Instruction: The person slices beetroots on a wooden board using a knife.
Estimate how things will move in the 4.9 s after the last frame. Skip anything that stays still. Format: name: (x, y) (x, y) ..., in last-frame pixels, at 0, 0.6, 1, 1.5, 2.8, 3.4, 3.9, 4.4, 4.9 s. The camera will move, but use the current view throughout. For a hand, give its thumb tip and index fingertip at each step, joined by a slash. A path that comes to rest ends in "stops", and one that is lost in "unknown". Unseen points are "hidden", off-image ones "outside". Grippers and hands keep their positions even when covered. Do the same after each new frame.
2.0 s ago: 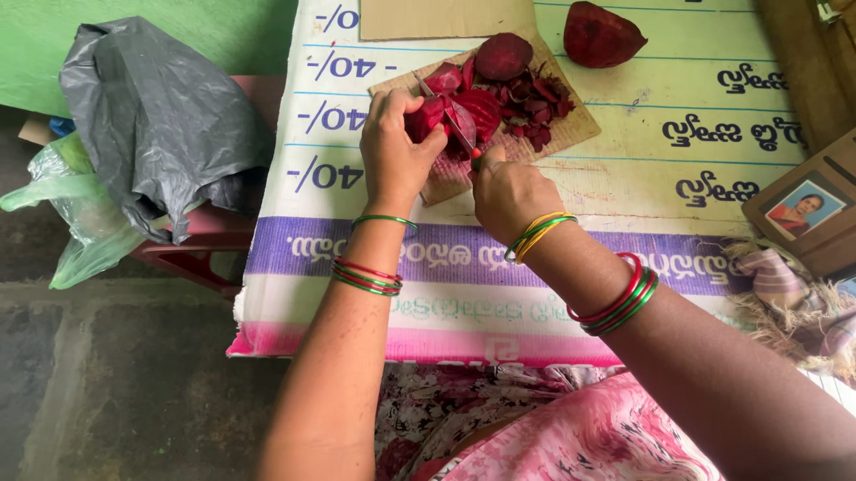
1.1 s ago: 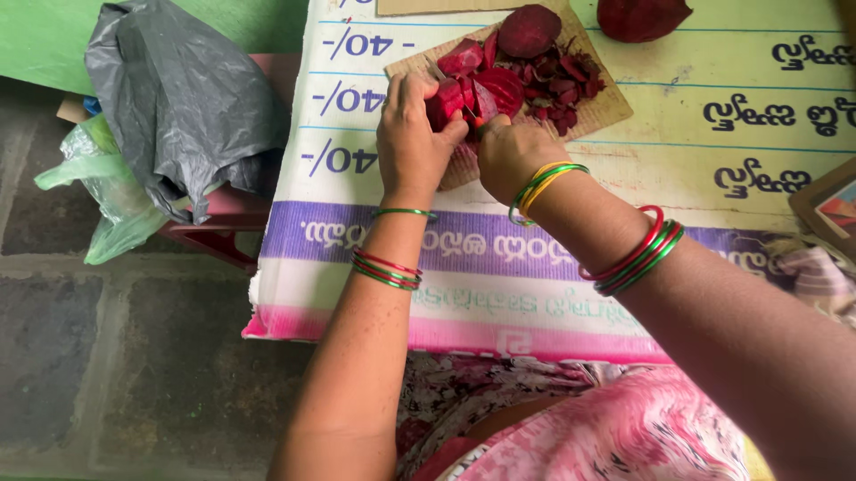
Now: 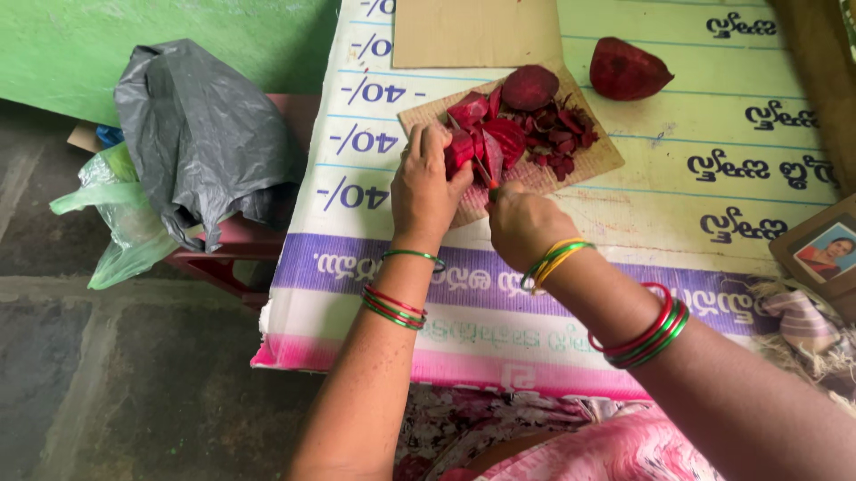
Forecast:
knife with red and green handle: (487, 176) (473, 170) (491, 190) (485, 188) (504, 199) (551, 181) (550, 181) (538, 187) (526, 171)
left hand: (468, 165)/(446, 140) (472, 167)/(449, 144) (472, 168)/(447, 144) (470, 167)/(445, 143) (470, 168)/(440, 144) (459, 182)/(463, 123) (484, 179)/(448, 139) (479, 173)/(453, 131) (475, 170)/(454, 136)
right hand: (495, 210)/(518, 208) (491, 202)/(506, 186) (504, 221)/(521, 218) (503, 219)/(512, 212) (515, 225)/(531, 234) (554, 220)/(553, 243) (552, 221)/(553, 243) (544, 224)/(551, 243) (540, 204)/(563, 210)

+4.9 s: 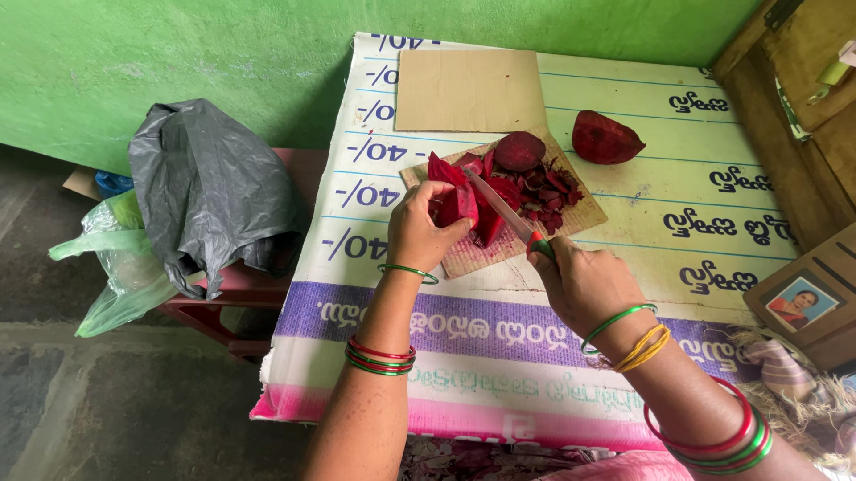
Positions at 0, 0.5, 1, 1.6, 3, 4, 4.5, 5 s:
knife with red and green handle: (519, 224) (514, 229) (500, 221) (482, 219) (489, 253) (522, 253) (521, 237) (512, 232)
left hand: (470, 221)/(450, 190) (470, 222)/(448, 193) (469, 224)/(448, 202) (471, 223)/(445, 199) (472, 216)/(448, 189) (451, 203)/(440, 164) (459, 221)/(447, 189) (464, 212)/(444, 200)
right hand: (533, 256)/(554, 261) (531, 258)/(556, 261) (522, 252)/(535, 253) (507, 262)/(509, 249) (497, 280)/(517, 282) (529, 290)/(537, 309) (533, 271)/(549, 284) (528, 266)/(545, 273)

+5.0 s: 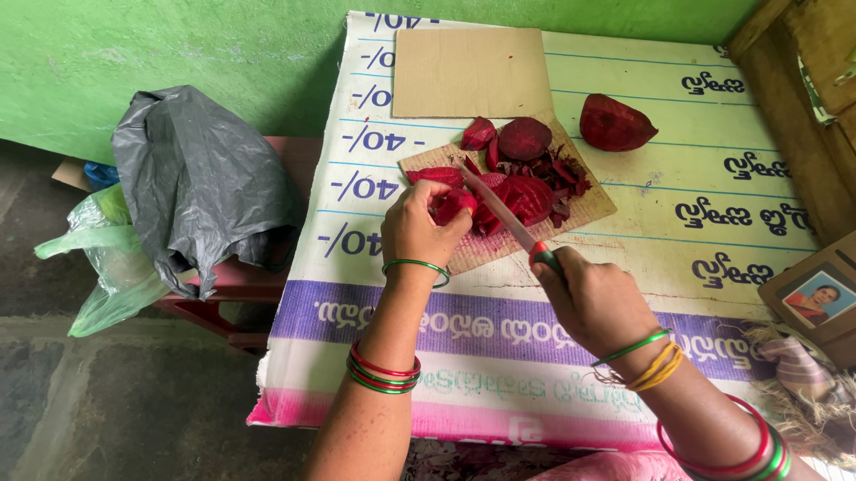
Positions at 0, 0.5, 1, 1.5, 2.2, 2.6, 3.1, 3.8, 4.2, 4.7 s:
knife with red and green handle: (520, 232) (519, 230) (525, 233) (523, 235) (516, 224) (511, 231) (494, 222) (501, 249) (501, 249) (491, 249)
left hand: (468, 210)/(447, 197) (472, 216)/(443, 188) (471, 216)/(457, 180) (469, 232)/(458, 201) (462, 203)/(451, 182) (462, 212)/(446, 194) (461, 211)/(444, 194) (461, 209)/(445, 189) (463, 211)/(445, 192) (456, 210)/(439, 190)
right hand: (538, 269)/(555, 276) (536, 268)/(553, 270) (542, 271)/(558, 274) (540, 266)/(556, 270) (528, 256)/(551, 255) (524, 263)/(549, 263) (519, 262)/(537, 254) (513, 281)/(543, 289) (512, 283)/(539, 286) (507, 284)/(526, 281)

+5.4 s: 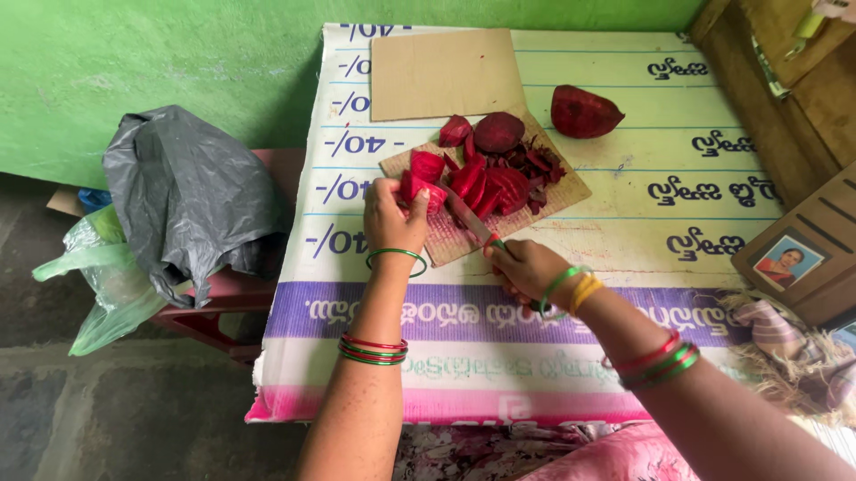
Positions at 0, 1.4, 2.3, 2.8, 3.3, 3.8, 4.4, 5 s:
knife with red and green handle: (479, 228) (513, 153) (502, 153) (473, 197) (470, 198) (469, 206) (463, 216) (463, 222)
left hand: (427, 191)/(402, 188) (439, 190)/(412, 188) (443, 215)/(419, 182) (445, 208)/(419, 189) (445, 212)/(417, 196) (447, 213)/(418, 199) (446, 209)/(418, 187) (446, 212)/(422, 186)
right hand: (487, 250)/(502, 279) (513, 191)/(537, 190) (510, 190)/(526, 199) (494, 224)/(511, 226) (495, 215)/(516, 224) (490, 235)/(502, 236) (481, 250)/(490, 246) (476, 254)/(491, 247)

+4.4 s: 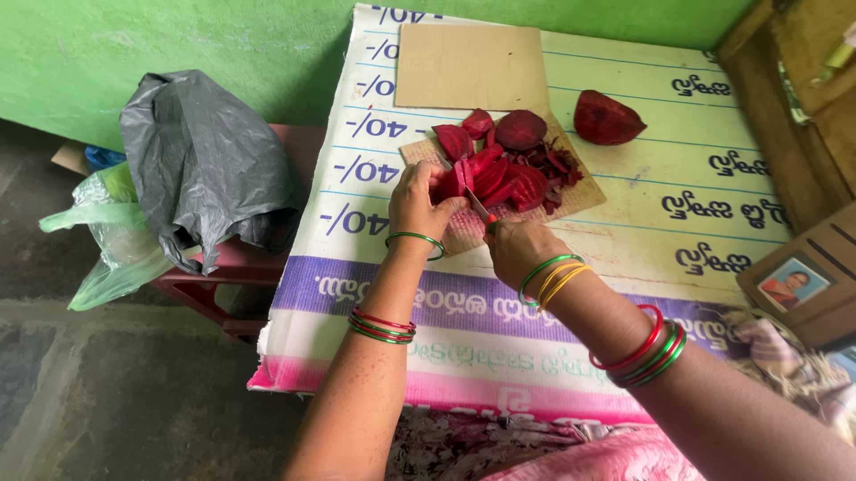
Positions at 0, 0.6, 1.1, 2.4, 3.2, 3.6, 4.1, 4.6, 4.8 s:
knife with red and green handle: (481, 211) (482, 217) (474, 213) (478, 237) (530, 221) (536, 216) (624, 192) stops
peeled beetroot chunk: (448, 184) (448, 187) (453, 188) (452, 189) (433, 178) (437, 174) (448, 157) stops
bunch of beetroot slices: (512, 182) (512, 182) (512, 182) (512, 182) (512, 182) (512, 182) (535, 188) (537, 186) (551, 175)
left hand: (466, 202)/(441, 177) (466, 205)/(446, 177) (468, 201)/(445, 174) (470, 202)/(445, 176) (421, 166)/(430, 174) (435, 175)/(427, 150) (518, 201)/(531, 163) (520, 210)/(529, 162) (549, 202)/(537, 160)
right hand: (497, 246)/(505, 244) (492, 249)/(507, 244) (479, 246)/(495, 241) (501, 280)/(512, 265) (534, 260)/(529, 276) (542, 253)/(534, 272) (613, 228)/(591, 245) stops

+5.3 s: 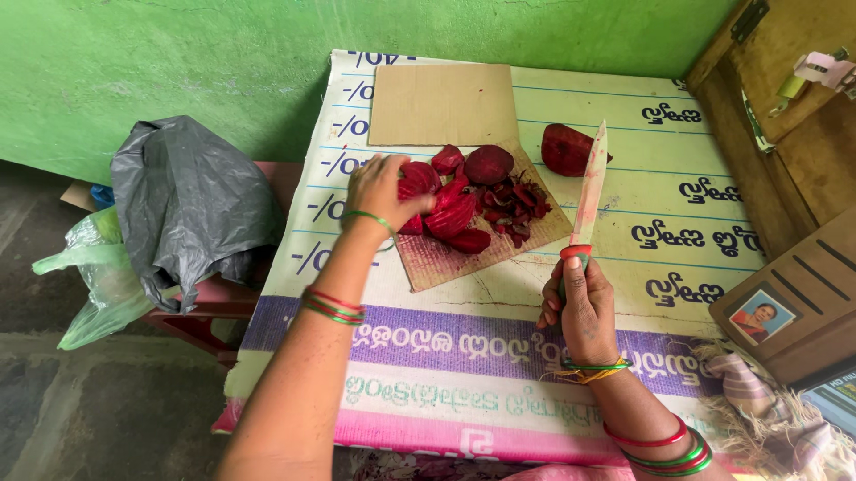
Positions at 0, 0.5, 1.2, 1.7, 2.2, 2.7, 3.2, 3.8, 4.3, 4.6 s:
round beetroot end piece: (488, 164) (500, 161) (528, 175) (553, 171) stops
bunch of beetroot slices: (436, 198) (473, 209) stops
left hand: (430, 203)/(408, 161) (496, 173)/(484, 135) (512, 161)/(506, 146) (473, 215)/(476, 176) (485, 191)/(482, 166) (504, 162)/(519, 134) (499, 204)/(486, 159) (455, 144)/(456, 141) (435, 171)/(426, 176) (486, 170)/(501, 144)

